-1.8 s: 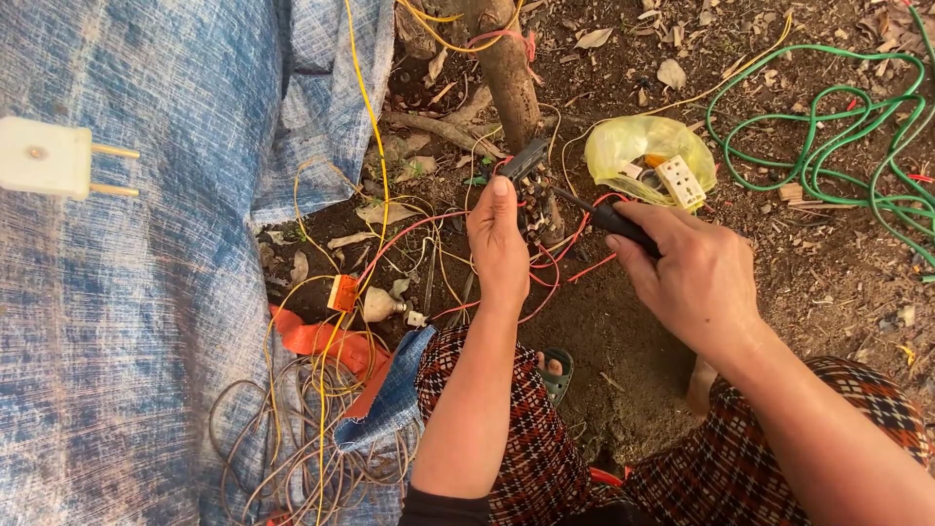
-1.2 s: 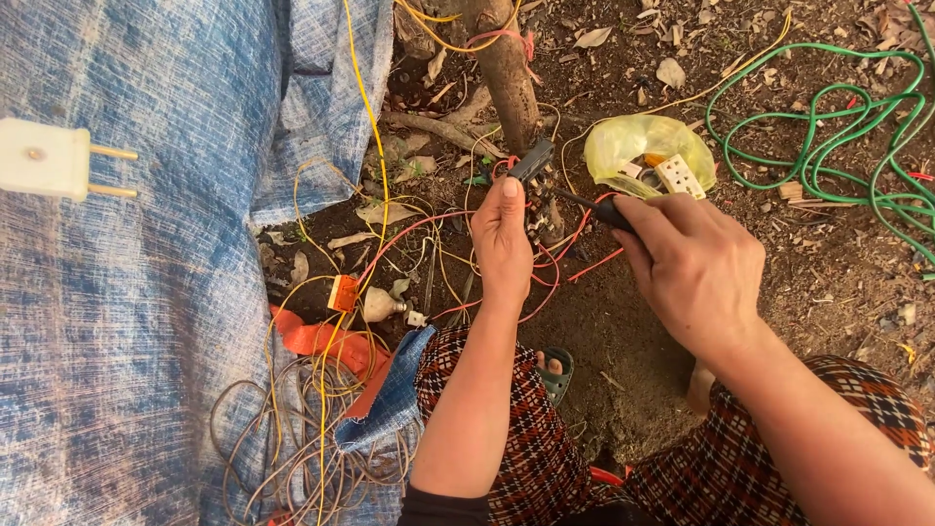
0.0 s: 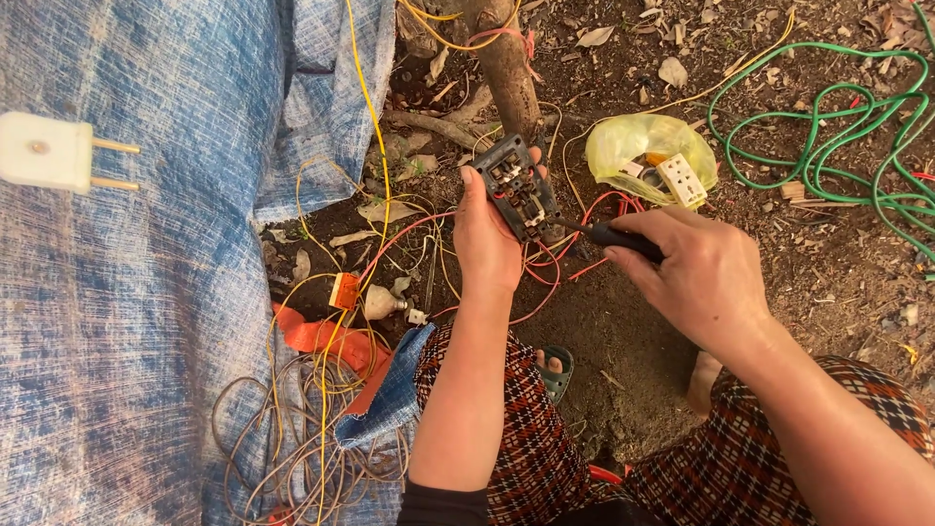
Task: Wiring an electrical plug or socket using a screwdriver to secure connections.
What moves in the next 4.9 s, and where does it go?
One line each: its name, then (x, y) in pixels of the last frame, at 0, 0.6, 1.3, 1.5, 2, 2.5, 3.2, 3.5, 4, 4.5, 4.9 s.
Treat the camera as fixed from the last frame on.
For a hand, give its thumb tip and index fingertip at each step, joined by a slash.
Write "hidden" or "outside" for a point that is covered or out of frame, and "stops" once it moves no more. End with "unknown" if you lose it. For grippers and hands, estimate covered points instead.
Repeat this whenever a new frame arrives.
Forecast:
black electrical socket: (516, 187) (537, 194) (537, 184) (541, 182) (543, 189) (566, 212) (577, 221) (578, 220) (581, 221) stops
black-handled screwdriver: (606, 235) (614, 219) (611, 214) (609, 215) (609, 211) (621, 201) (622, 193) (623, 186) (624, 198) (626, 196) (623, 187)
left hand: (462, 171)/(503, 149) (496, 179)/(531, 175) (526, 178)/(552, 176) (535, 181)/(550, 167) (525, 176)/(540, 166) (529, 175)/(563, 174) (545, 181)/(573, 185) (550, 182)/(575, 185) (554, 186)/(575, 186) stops
right hand: (621, 248)/(621, 222) (625, 237)/(627, 201) (627, 235)/(627, 200) (626, 235)/(615, 234) (620, 227)/(621, 193) (622, 227)/(661, 198) (630, 212)/(636, 171) (640, 199)/(635, 151) (614, 212)/(650, 180) (626, 213)/(652, 160) (639, 208)/(638, 154)

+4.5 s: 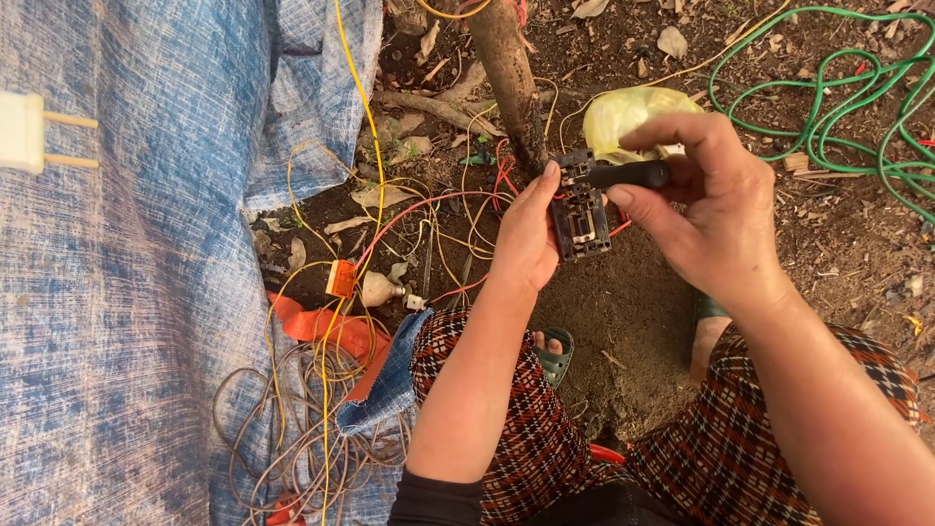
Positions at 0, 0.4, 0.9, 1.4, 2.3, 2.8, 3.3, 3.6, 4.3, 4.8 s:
black electrical socket: (577, 206) (580, 207) (578, 207) (552, 186) (544, 183) (545, 185) (541, 183) (547, 186) stops
black-handled screwdriver: (619, 175) (616, 166) (620, 167) (629, 192) (604, 203) (592, 213) (599, 201) (586, 214) (593, 202) (594, 199)
left hand: (550, 168)/(574, 170) (551, 168)/(575, 170) (555, 166)/(579, 168) (519, 156)/(543, 144) (507, 157)/(530, 143) (511, 159)/(530, 147) (505, 159)/(525, 146) (511, 159)/(534, 149) stops
right hand: (619, 194)/(645, 137) (632, 188)/(631, 132) (635, 169)/(639, 138) (632, 191)/(646, 166) (605, 216)/(617, 182) (603, 240)/(601, 205) (610, 224)/(638, 191) (599, 231)/(583, 200) (598, 220)/(628, 187) (605, 217)/(601, 186)

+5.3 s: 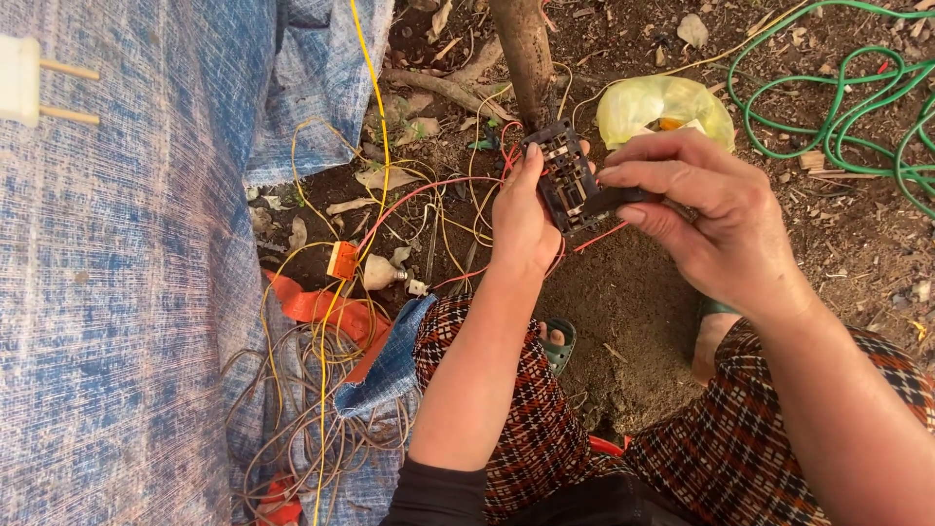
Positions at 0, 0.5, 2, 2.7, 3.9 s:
black electrical socket: (565, 177) (565, 176) (585, 162) stops
black-handled screwdriver: (617, 197) (626, 186) (656, 172) (665, 172) (665, 181)
left hand: (531, 148)/(556, 138) (533, 147)/(543, 138) (585, 203)/(570, 112) (585, 200)/(578, 112) (591, 195)/(583, 119)
right hand: (616, 218)/(606, 182) (625, 207)/(626, 164) (647, 194)/(664, 147) (651, 190)/(675, 147) (655, 191)/(684, 153)

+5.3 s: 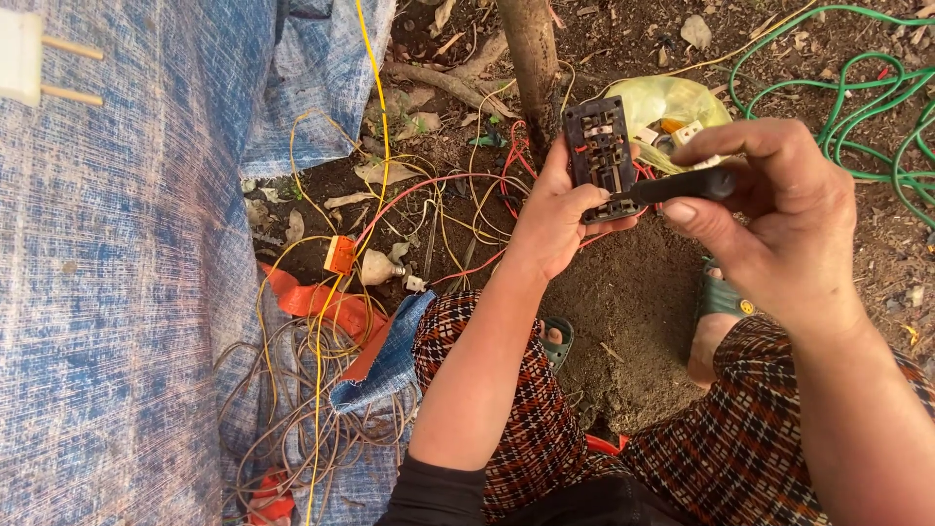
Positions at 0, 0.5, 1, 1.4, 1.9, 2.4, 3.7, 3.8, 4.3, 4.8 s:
black electrical socket: (600, 159) (601, 159) (598, 157) (591, 153) (561, 131) (541, 127) (535, 128) (538, 128) (550, 133) (550, 138)
black-handled screwdriver: (672, 187) (668, 188) (666, 182) (663, 180) (640, 184) (625, 188) (645, 174) (643, 173) (642, 176) (641, 168)
left hand: (603, 199)/(598, 122) (604, 199)/(593, 118) (603, 196)/(589, 116) (595, 186)/(580, 108) (571, 148)/(558, 107) (535, 136)/(547, 108) (512, 133)/(530, 97) (518, 137)/(535, 105) (520, 138)/(550, 111) (522, 133)/(548, 101)
right hand: (662, 212)/(702, 150) (662, 210)/(696, 170) (666, 204)/(691, 148) (672, 195)/(695, 157) (666, 203)/(674, 180) (648, 207)/(654, 170) (670, 199)/(671, 157) (667, 196)/(671, 153) (663, 197)/(670, 159) (665, 185)/(670, 147)

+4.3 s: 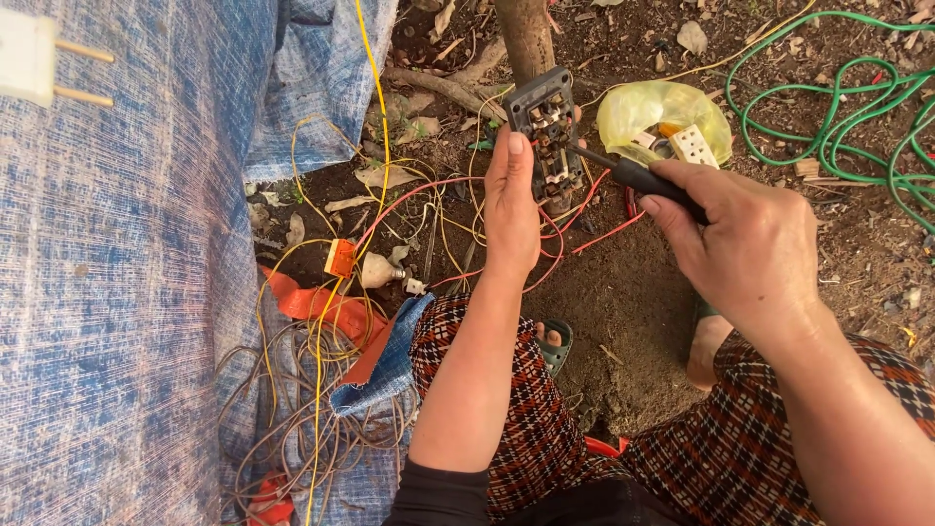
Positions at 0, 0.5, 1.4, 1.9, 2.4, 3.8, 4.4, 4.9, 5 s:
left hand: (517, 140)/(547, 113) (519, 135)/(545, 103) (519, 136)/(543, 104) (540, 147)/(549, 131) (546, 150)/(551, 131) (550, 148)/(553, 121) (554, 150)/(556, 128) (518, 136)/(523, 105) (517, 137)/(525, 120)
right hand: (658, 198)/(664, 160) (660, 185)/(665, 148) (662, 187)/(666, 147) (665, 198)/(669, 152) (658, 194)/(663, 152) (658, 195)/(664, 153) (647, 202)/(649, 161) (669, 191)/(676, 146) (672, 190)/(678, 144)

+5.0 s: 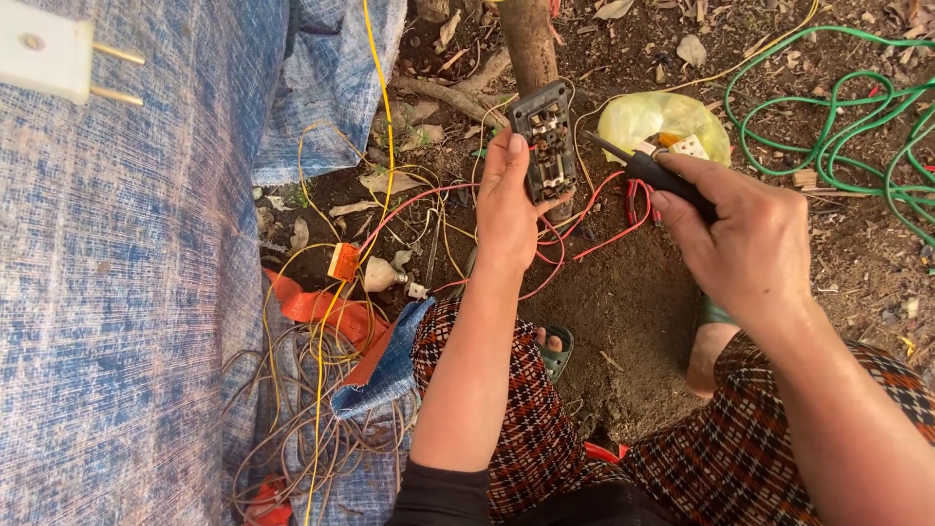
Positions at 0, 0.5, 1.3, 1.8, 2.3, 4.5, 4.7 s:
black electrical socket: (545, 142) (548, 142) (563, 178) (528, 182) (497, 184) (584, 155) (572, 171)
black-handled screwdriver: (649, 171) (673, 156) (643, 143) (588, 134) (548, 131) (665, 93) (651, 112)
left hand: (519, 142)/(527, 124) (508, 142)/(525, 120) (536, 160)/(558, 132) unknown
right hand: (670, 194)/(676, 149) (684, 187)/(690, 138) (609, 175)/(596, 153) (548, 168)/(552, 165) (514, 168)/(515, 164) (614, 121)/(614, 110) (612, 136)/(610, 120)

